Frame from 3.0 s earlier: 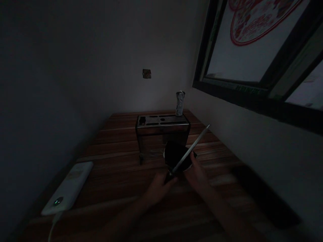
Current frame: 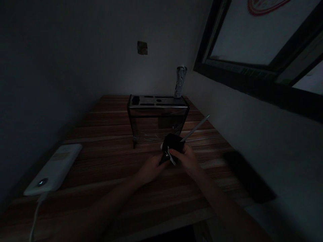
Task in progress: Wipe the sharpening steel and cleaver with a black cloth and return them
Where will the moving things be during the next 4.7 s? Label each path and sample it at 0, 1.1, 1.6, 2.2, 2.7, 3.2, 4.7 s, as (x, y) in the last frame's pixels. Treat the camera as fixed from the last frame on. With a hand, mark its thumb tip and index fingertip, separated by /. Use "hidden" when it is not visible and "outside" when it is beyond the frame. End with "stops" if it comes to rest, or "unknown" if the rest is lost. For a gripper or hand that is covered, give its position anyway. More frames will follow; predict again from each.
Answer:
sharpening steel with black handle: (183, 140) (184, 148) (185, 150) (182, 144) (181, 142) (182, 143) (183, 149)
black cloth with white edge: (173, 147) (207, 132) (213, 132) (177, 145) (172, 147) (178, 145) (202, 136)
right hand: (170, 151)/(171, 144) (211, 129)/(210, 125) (218, 129)/(214, 126) (174, 148)/(175, 143) (168, 154)/(170, 147) (175, 147)/(176, 141) (205, 132)/(204, 130)

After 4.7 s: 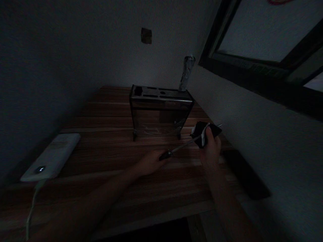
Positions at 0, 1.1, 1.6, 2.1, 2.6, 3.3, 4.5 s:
sharpening steel with black handle: (184, 145) (182, 136) (182, 136) (184, 135) (182, 139) (185, 146) (182, 141)
black cloth with white edge: (204, 132) (172, 143) (173, 144) (176, 143) (185, 140) (218, 128) (190, 134)
right hand: (208, 129)/(206, 127) (174, 143)/(171, 141) (169, 146)/(169, 142) (172, 144)/(172, 140) (182, 138)/(183, 135) (220, 127)/(220, 123) (189, 135)/(189, 130)

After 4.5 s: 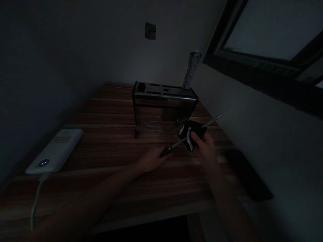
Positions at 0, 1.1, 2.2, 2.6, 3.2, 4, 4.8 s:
black cloth with white edge: (192, 133) (178, 141) (216, 129) (224, 128) (207, 130) (176, 141) (178, 142)
right hand: (192, 133)/(192, 129) (174, 143)/(176, 137) (219, 126)/(219, 123) (228, 126)/(227, 124) (208, 129)/(207, 125) (171, 146)/(173, 138) (173, 144)/(176, 139)

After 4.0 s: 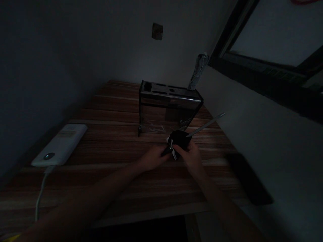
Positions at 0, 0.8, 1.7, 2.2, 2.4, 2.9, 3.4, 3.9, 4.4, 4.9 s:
sharpening steel with black handle: (188, 136) (189, 137) (187, 142) (189, 146) (190, 147) (187, 143) (186, 136) (188, 136) (188, 137) (188, 142)
black cloth with white edge: (179, 141) (181, 142) (205, 134) (226, 133) (228, 132) (206, 134) (178, 142) (179, 142) (187, 139) (206, 134)
right hand: (174, 146)/(176, 138) (176, 144)/(178, 139) (205, 132)/(206, 128) (233, 130)/(231, 127) (235, 131)/(231, 127) (209, 132)/(208, 129) (174, 145)/(176, 139) (174, 144)/(177, 139) (183, 139)/(185, 135) (207, 132)/(207, 129)

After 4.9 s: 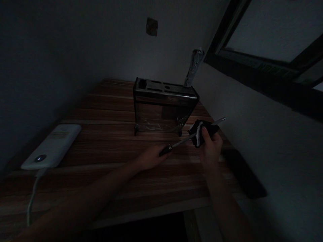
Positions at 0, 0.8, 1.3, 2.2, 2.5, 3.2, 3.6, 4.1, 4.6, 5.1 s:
black cloth with white edge: (202, 131) (223, 127) (215, 127) (178, 138) (178, 138) (186, 135) (202, 130) (220, 128) (217, 128) (191, 133)
right hand: (203, 129)/(203, 126) (228, 126)/(226, 123) (218, 126)/(217, 123) (172, 142)/(177, 134) (171, 142)/(177, 134) (180, 136)/(184, 130) (200, 129)/(202, 125) (225, 127)/(224, 123) (222, 126)/(219, 123) (191, 132)/(191, 129)

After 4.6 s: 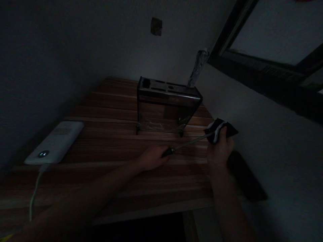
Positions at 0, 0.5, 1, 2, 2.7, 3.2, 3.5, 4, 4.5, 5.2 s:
sharpening steel with black handle: (187, 143) (184, 138) (185, 134) (186, 135) (187, 142) (187, 144) (186, 144) (184, 138) (185, 134) (185, 135)
black cloth with white edge: (220, 130) (193, 133) (179, 139) (185, 137) (215, 130) (222, 130) (218, 131) (189, 135) (178, 139) (183, 137)
right hand: (225, 128)/(222, 124) (193, 133)/(193, 129) (173, 142)/(178, 134) (180, 137)/(183, 131) (219, 128)/(219, 125) (229, 128)/(227, 125) (224, 128)/(221, 125) (186, 135)/(187, 130) (173, 142)/(176, 135) (179, 139)/(182, 132)

